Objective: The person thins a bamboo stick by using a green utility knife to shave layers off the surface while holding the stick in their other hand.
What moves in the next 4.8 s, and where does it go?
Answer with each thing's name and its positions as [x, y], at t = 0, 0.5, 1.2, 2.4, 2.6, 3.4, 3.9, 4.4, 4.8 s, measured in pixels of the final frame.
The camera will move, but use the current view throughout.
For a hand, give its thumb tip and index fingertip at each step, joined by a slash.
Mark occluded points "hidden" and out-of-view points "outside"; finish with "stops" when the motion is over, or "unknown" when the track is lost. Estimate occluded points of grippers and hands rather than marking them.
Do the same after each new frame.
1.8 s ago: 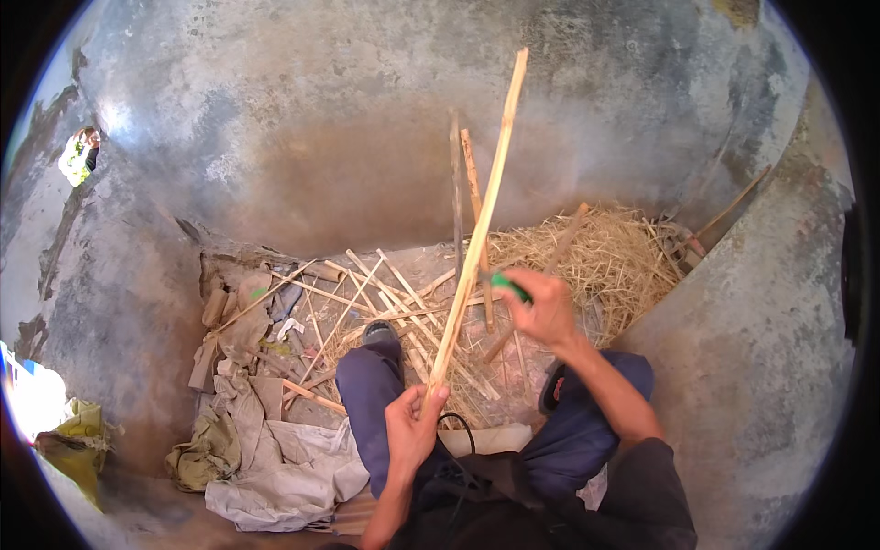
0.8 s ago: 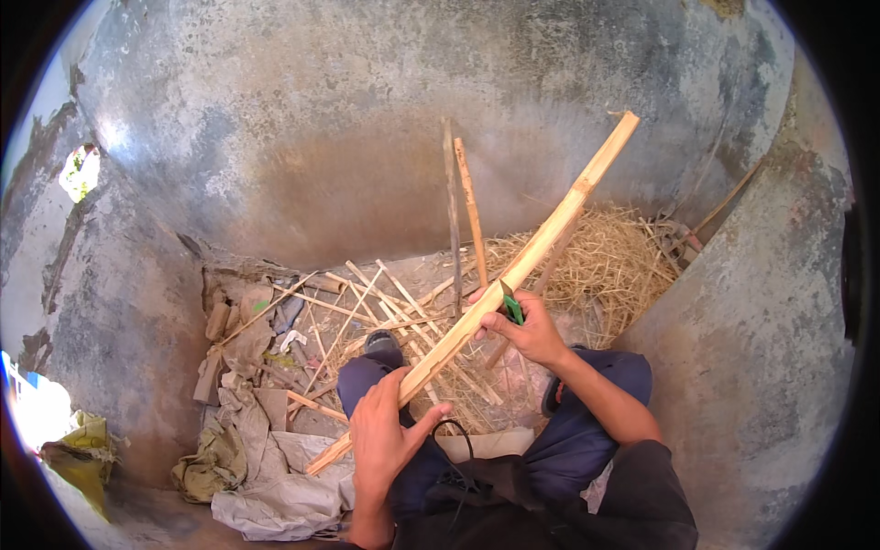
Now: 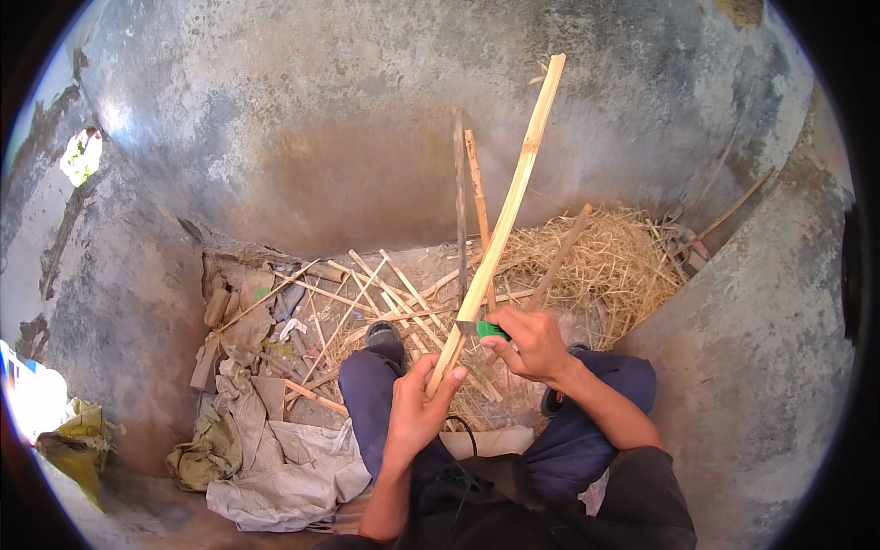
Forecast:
long split bamboo stick: [477, 289] [473, 288] [486, 308] [500, 296] [495, 300] [473, 291] [470, 290] [468, 298] [465, 316]
green utility knife: [491, 330] [475, 348] [543, 249] [557, 282] [549, 286] [480, 344] [477, 346] [497, 313] [511, 292]
left hand: [462, 368]/[453, 367] [463, 368]/[458, 368] [450, 405]/[442, 423] [466, 367]/[440, 359] [472, 363]/[455, 367] [476, 352]/[455, 349] [473, 345]/[456, 346] [461, 352]/[451, 363] [457, 370]/[444, 385]
right hand: [480, 342]/[488, 323] [468, 358]/[473, 341] [535, 251]/[541, 242] [520, 285]/[513, 276] [521, 287]/[513, 278] [477, 354]/[479, 339] [475, 356]/[477, 338] [489, 321]/[495, 307] [500, 301]/[507, 287]

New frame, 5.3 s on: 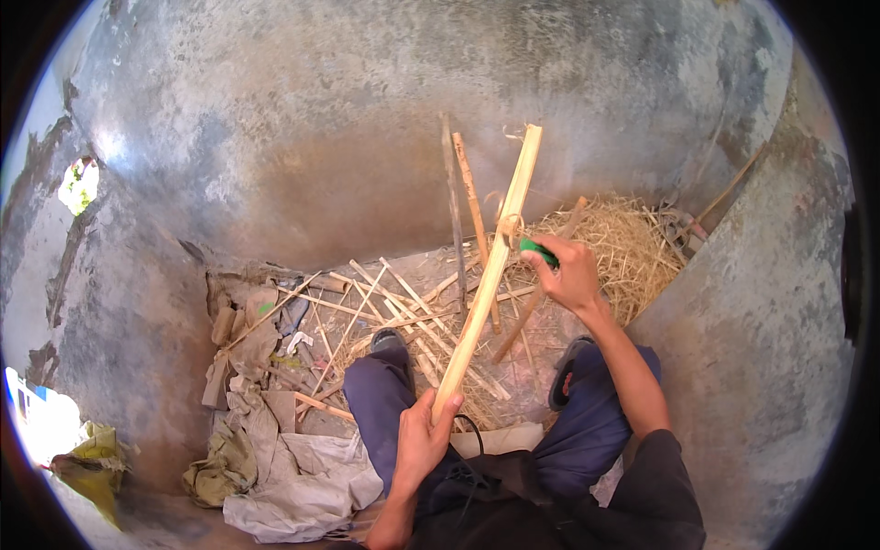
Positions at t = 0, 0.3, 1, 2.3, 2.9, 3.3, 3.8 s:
long split bamboo stick: [472, 327] [468, 332] [459, 337] [448, 348] [461, 346] [463, 352] [454, 352]
green utility knife: [533, 247] [529, 252] [513, 305] [579, 244] [545, 275] [532, 292] [501, 317]
left hand: [458, 394]/[446, 413] [455, 399]/[448, 414] [446, 393]/[432, 409] [430, 409]/[416, 421] [436, 397]/[402, 365] [475, 364]/[473, 367] [459, 361]/[462, 376]
right hand: [522, 257]/[525, 247] [519, 254]/[523, 248] [504, 290]/[499, 266] [549, 237]/[551, 221] [512, 277]/[505, 279] [497, 295]/[492, 295] [492, 329]/[502, 311]

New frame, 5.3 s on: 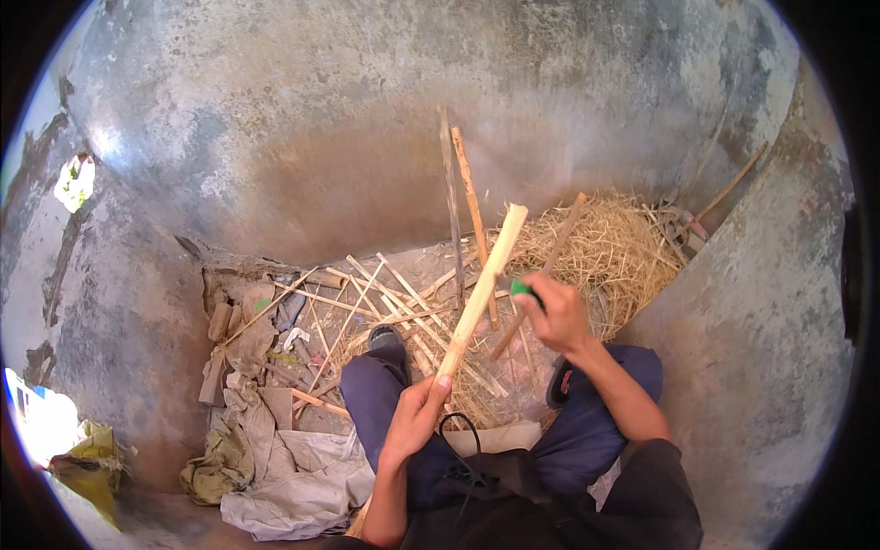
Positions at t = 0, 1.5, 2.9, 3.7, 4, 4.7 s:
green utility knife: [521, 289] [514, 285] [503, 333] [529, 295] [493, 340] [529, 287]
left hand: [443, 378]/[443, 402] [450, 382]/[446, 404] [467, 380]/[457, 391] [451, 394]/[439, 409] [465, 378]/[450, 390] [463, 389]/[449, 403]
right hand: [513, 297]/[519, 288] [505, 292]/[513, 280] [492, 346]/[502, 331] [516, 302]/[523, 295] [487, 349]/[496, 335] [517, 294]/[521, 286]

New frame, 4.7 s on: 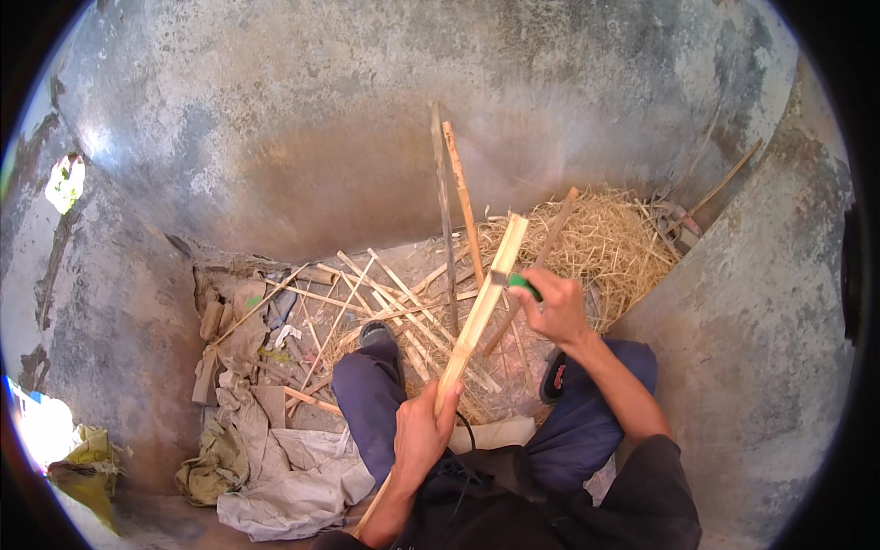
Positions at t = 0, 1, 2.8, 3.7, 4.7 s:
green utility knife: [521, 282] [487, 336] [479, 339] [574, 227] [488, 341]
left hand: [456, 386]/[442, 400] [448, 373]/[445, 403] [446, 378]/[439, 397] [446, 411]/[436, 428] [457, 380]/[443, 396]
right hand: [509, 289]/[513, 281] [478, 346]/[487, 331] [472, 350]/[479, 337] [562, 226]/[566, 231] [481, 348]/[489, 336]

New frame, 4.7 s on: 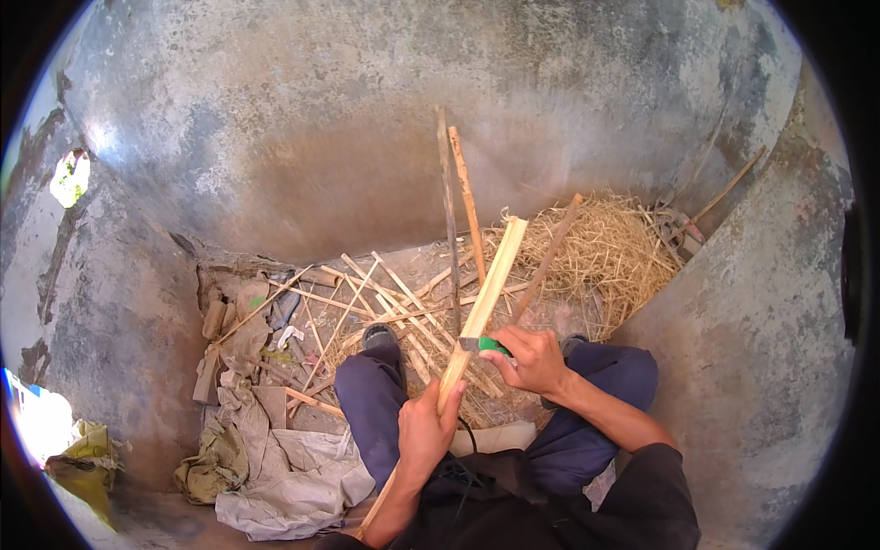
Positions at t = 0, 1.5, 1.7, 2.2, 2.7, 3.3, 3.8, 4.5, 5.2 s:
long split bamboo stick: [452, 375] [434, 372] [436, 375] [451, 377] [454, 367] [456, 367] [451, 372] [445, 387] [450, 365]
green utility knife: [491, 345] [557, 291] [555, 286] [510, 333] [492, 356] [489, 352] [502, 333] [584, 230] [491, 340]
left hand: [460, 384]/[446, 399] [425, 376]/[434, 411] [422, 378]/[441, 411] [435, 380]/[446, 414] [439, 371]/[442, 406] [459, 374]/[449, 396] [451, 382]/[446, 401] [442, 399]/[438, 417] [455, 368]/[445, 388]
right hand: [484, 352]/[492, 340] [549, 299]/[555, 286] [544, 291]/[552, 284] [502, 343]/[506, 330] [483, 367]/[489, 350] [481, 364]/[489, 348] [492, 345]/[500, 328] [576, 229]/[579, 226] [485, 352]/[492, 337]

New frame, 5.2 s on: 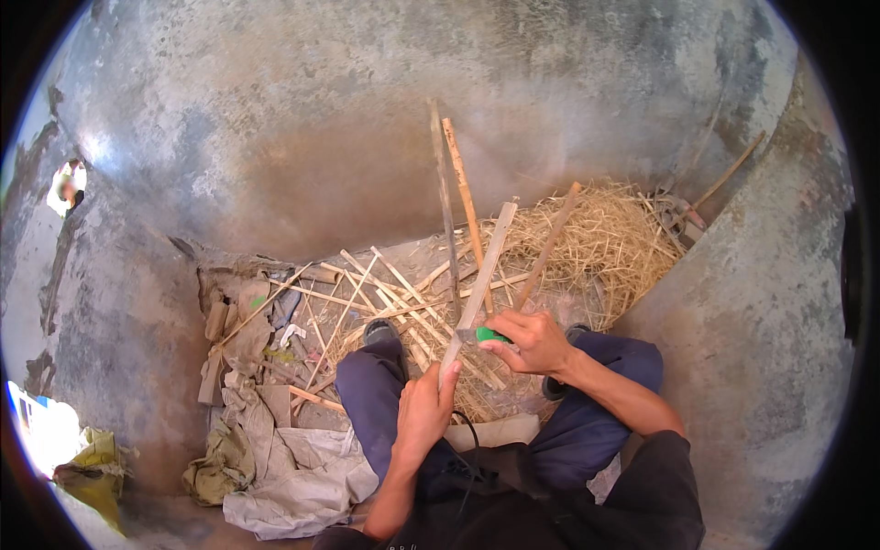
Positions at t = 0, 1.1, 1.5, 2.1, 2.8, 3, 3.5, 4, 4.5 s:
long split bamboo stick: [448, 360] [458, 365] [455, 378] [450, 379] [441, 373] [439, 372] [452, 380] [456, 381] [459, 382]
green utility knife: [488, 334] [510, 288] [532, 251] [531, 254] [541, 262] [557, 255] [555, 264] [565, 246] [571, 246]
left hand: [453, 363]/[444, 384] [448, 376]/[443, 410] [446, 387]/[440, 418] [442, 385]/[437, 416] [434, 381]/[428, 415] [432, 381]/[426, 414] [443, 389]/[433, 419] stops
right hand: [483, 347]/[490, 331] [500, 297]/[507, 282] [518, 258]/[526, 248] [520, 260]/[526, 249] [520, 270]/[531, 260] [528, 260]/[531, 244] [532, 261]/[527, 251] [532, 253]/[533, 254] [547, 249]/[543, 252]

